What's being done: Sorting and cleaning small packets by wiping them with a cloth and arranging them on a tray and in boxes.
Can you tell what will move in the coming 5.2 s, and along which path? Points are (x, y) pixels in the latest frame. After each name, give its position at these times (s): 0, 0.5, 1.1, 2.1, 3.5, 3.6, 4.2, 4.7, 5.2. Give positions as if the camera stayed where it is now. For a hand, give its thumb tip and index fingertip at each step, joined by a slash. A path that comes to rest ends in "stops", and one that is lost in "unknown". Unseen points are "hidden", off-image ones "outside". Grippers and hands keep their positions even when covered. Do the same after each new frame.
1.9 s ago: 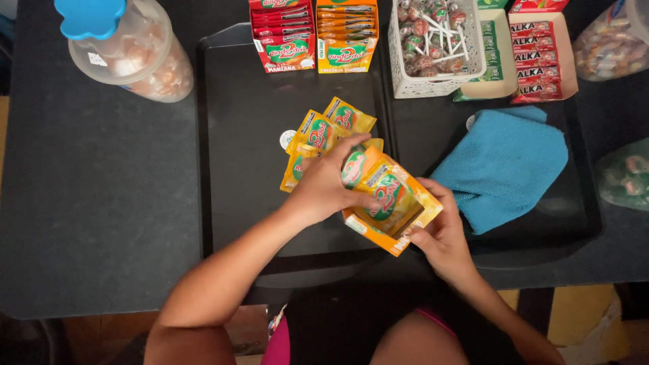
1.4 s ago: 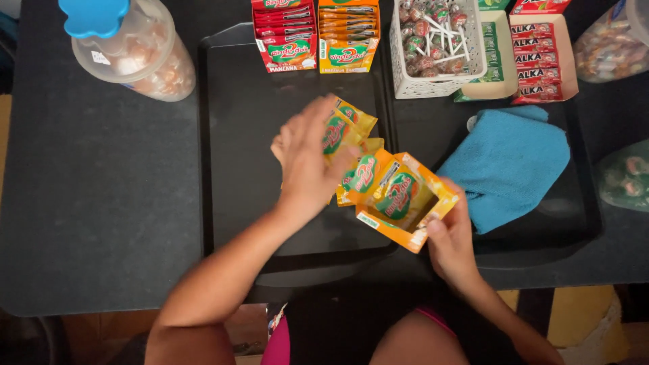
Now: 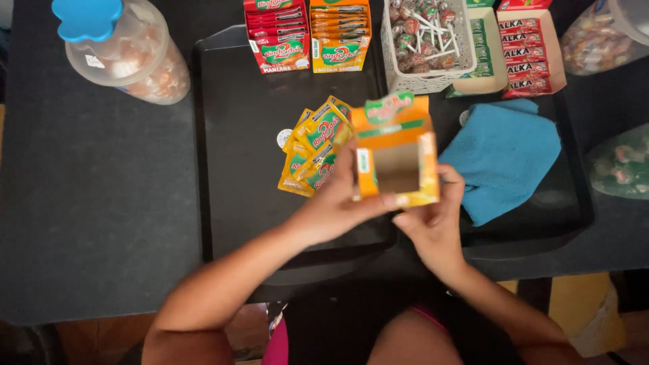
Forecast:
orange cardboard display box: (396, 157) (352, 163) (378, 166) (325, 157) (368, 184) (373, 185) (353, 184) (340, 183) (301, 175)
blue cloth: (504, 159) (488, 180) (408, 168) (374, 176) (384, 147) (406, 143) (347, 145) (349, 147) (346, 161)
left hand: (399, 203)/(367, 131) (328, 127)/(331, 124) (377, 211)/(339, 109) (279, 128)/(323, 121) (363, 189)/(360, 143) (352, 159)/(357, 145) (322, 148)/(352, 126) (351, 161)/(307, 118) (290, 127)/(317, 105)
right hand: (404, 210)/(440, 169) (465, 185)/(482, 156) (389, 165)/(400, 138) (330, 200)/(321, 165) (398, 188)/(393, 157) (427, 168)/(418, 134) (351, 236)/(347, 150) (371, 190)/(369, 132) (406, 219)/(387, 190)

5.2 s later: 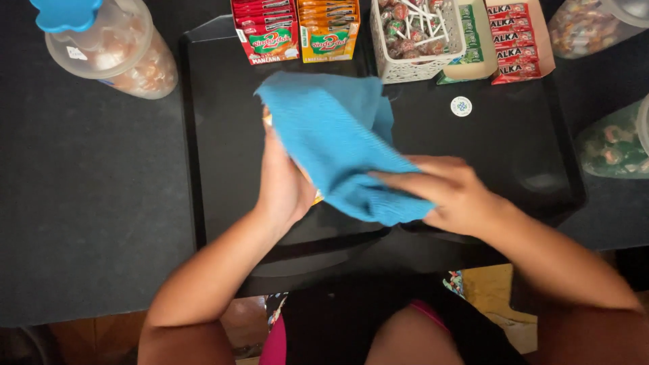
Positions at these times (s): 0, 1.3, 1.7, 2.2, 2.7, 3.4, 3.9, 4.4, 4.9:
orange cardboard display box: (294, 162) (378, 129) (359, 161) (351, 114) stops
blue cloth: (340, 147) (464, 132) (464, 132) (454, 126) (447, 168) (453, 157) (462, 158) (430, 170) (488, 158)
yellow drink-mix packet: hidden (283, 107) (266, 98) stops
yellow drink-mix packet: hidden hidden hidden (286, 116) (291, 198) (384, 183) (412, 197) (428, 218) (413, 216)
left hand: (281, 113)/(309, 91) (335, 175)/(334, 142) (314, 161)/(316, 120) (312, 120)/(301, 121) (265, 184)/(284, 170) (348, 154)/(354, 148) (391, 176)/(379, 151) (413, 210)/(442, 194) (376, 193)/(410, 150)
right hand: (402, 203)/(382, 175) (392, 167)/(405, 101) (374, 194)/(381, 129) (436, 162)/(447, 114) (429, 181)/(422, 171) (461, 207)/(474, 183) (475, 162)/(474, 162) (420, 208)/(440, 154) (459, 150)/(467, 105)

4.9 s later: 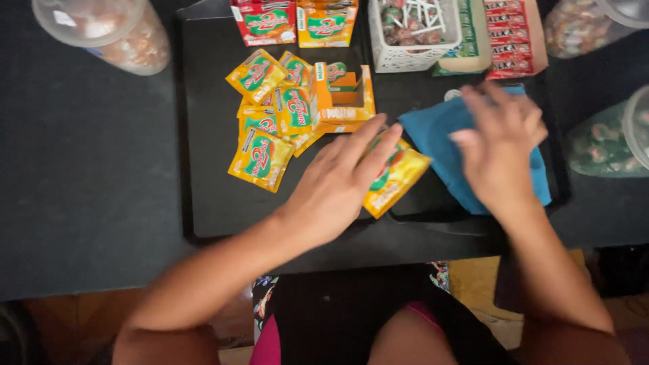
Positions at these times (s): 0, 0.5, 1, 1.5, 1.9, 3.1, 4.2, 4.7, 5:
orange cardboard display box: (344, 96) (344, 96) (339, 88) (330, 107) (335, 110) (335, 110) (342, 111) stops
blue cloth: (477, 150) (490, 138) (490, 138) (490, 138) (490, 138) (490, 138) (479, 139) (444, 148) (460, 132)
yellow drink-mix packet: (256, 75) (253, 72) (198, 77) (209, 74) stops
yellow drink-mix packet: (391, 172) (357, 153) (310, 144) (310, 144) hidden (326, 97) (340, 106) stops
yellow drink-mix packet: (296, 108) (297, 113) (272, 101) (261, 96) (261, 96) (261, 96) (276, 106) (371, 139) (435, 161)
yellow drink-mix packet: (294, 70) (294, 69) (248, 60) stops
yellow drink-mix packet: (261, 159) (261, 159) (247, 164) (262, 168) stops
left hand: (364, 176)/(399, 133) (314, 149)/(309, 105) (279, 129)/(265, 86) (314, 142)/(314, 48) (321, 143)/(298, 55) (315, 143)/(324, 80) (260, 96)/(279, 84) (379, 165)/(402, 148) (450, 228)/(458, 178)
right hand: (447, 137)/(458, 93) (376, 144)/(384, 143) (352, 142)/(349, 140) (347, 163)/(356, 165) (342, 84)/(349, 82) (317, 87)/(346, 53) (478, 140)/(479, 141) (382, 232)/(390, 153) (464, 155)/(460, 150)

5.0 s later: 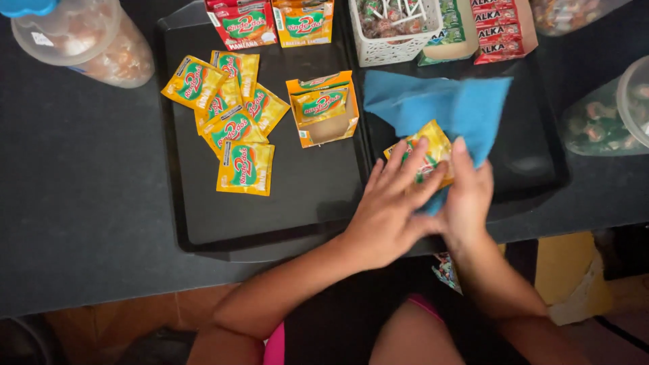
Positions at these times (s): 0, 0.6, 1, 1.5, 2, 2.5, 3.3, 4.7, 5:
blue cloth: (446, 122) (438, 140) (433, 135) (447, 133) (448, 131) (448, 133) (461, 148) (464, 144) (426, 133)
yellow drink-mix packet: (194, 82) (194, 82) (194, 82) (194, 82) (194, 82) (194, 82) (242, 107) (370, 162) (365, 180)
yellow drink-mix packet: (421, 154) (384, 158) (400, 183) (330, 91) (336, 99) (322, 106) stops
left hand: (438, 222)/(443, 170) (374, 153)/(377, 143) (425, 195)/(425, 164) (302, 109)/(308, 70) (312, 96)/(339, 46) (302, 74)/(287, 13) (238, 127)/(245, 104) (383, 181)/(373, 147) (362, 171)/(402, 173)
right hand: (450, 145)/(447, 140) (441, 167)/(452, 133) (411, 190)/(425, 116) (423, 163)/(450, 117) (421, 166)/(447, 119) (433, 157)/(442, 125) (491, 165)/(498, 159) (473, 168)/(480, 184) (375, 220)/(375, 162)

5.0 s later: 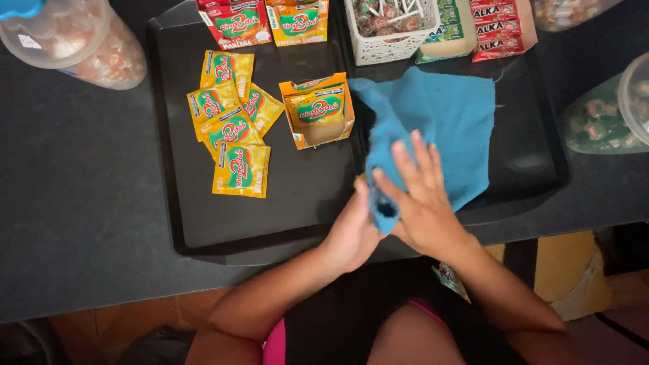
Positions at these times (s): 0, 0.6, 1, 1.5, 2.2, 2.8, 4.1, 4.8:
blue cloth: (426, 137) (432, 150) (436, 148) (434, 148) (433, 146) (429, 145) (428, 141) (433, 155)
yellow drink-mix packet: (363, 182) (407, 192) (349, 117) (327, 88) (319, 119) stops
yellow drink-mix packet: (230, 132) (230, 132) (230, 132) (230, 132) (230, 132) (233, 128) (377, 192) (388, 207)
left hand: (360, 175)/(401, 175) (402, 203)/(393, 178) (341, 135)/(334, 119) (330, 87)/(321, 83) (300, 109)/(316, 32) (245, 136)/(226, 89) (393, 189)/(386, 163) (345, 164)/(395, 168)
right hand: (374, 226)/(374, 166) (440, 182)/(453, 202) (440, 171)/(454, 189) (430, 174)/(440, 182) (428, 175)/(436, 178) (464, 157)/(452, 163) (402, 178)/(407, 158) (370, 235)/(363, 170)

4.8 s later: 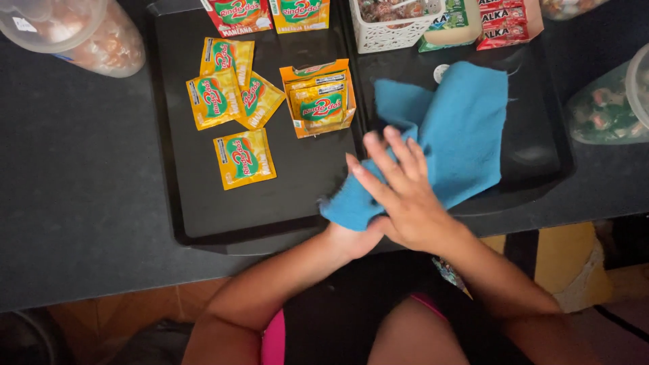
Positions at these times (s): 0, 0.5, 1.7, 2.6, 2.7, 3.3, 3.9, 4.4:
blue cloth: (436, 142) (463, 122) (460, 131) (457, 131) (454, 134) (427, 132) (434, 137) (441, 126)
yellow drink-mix packet: (391, 196) (401, 209) (321, 109) stops
yellow drink-mix packet: (214, 99) (214, 99) (214, 99) (185, 95) (236, 130) (381, 178) (379, 171) (363, 169)
left hand: (346, 153)/(396, 157) (396, 200)/(393, 147) (308, 82)/(311, 61) (200, 107)/(206, 101) (246, 137)/(244, 120) (397, 199)/(385, 165) (369, 165)/(383, 138) (331, 161)/(353, 144)
right hand: (372, 223)/(365, 158) (421, 146)/(436, 103) (414, 155)/(429, 116) (469, 165)/(455, 130) (467, 176)/(450, 137) (407, 169)/(418, 151) (430, 218)/(405, 153) (404, 156)/(427, 98)

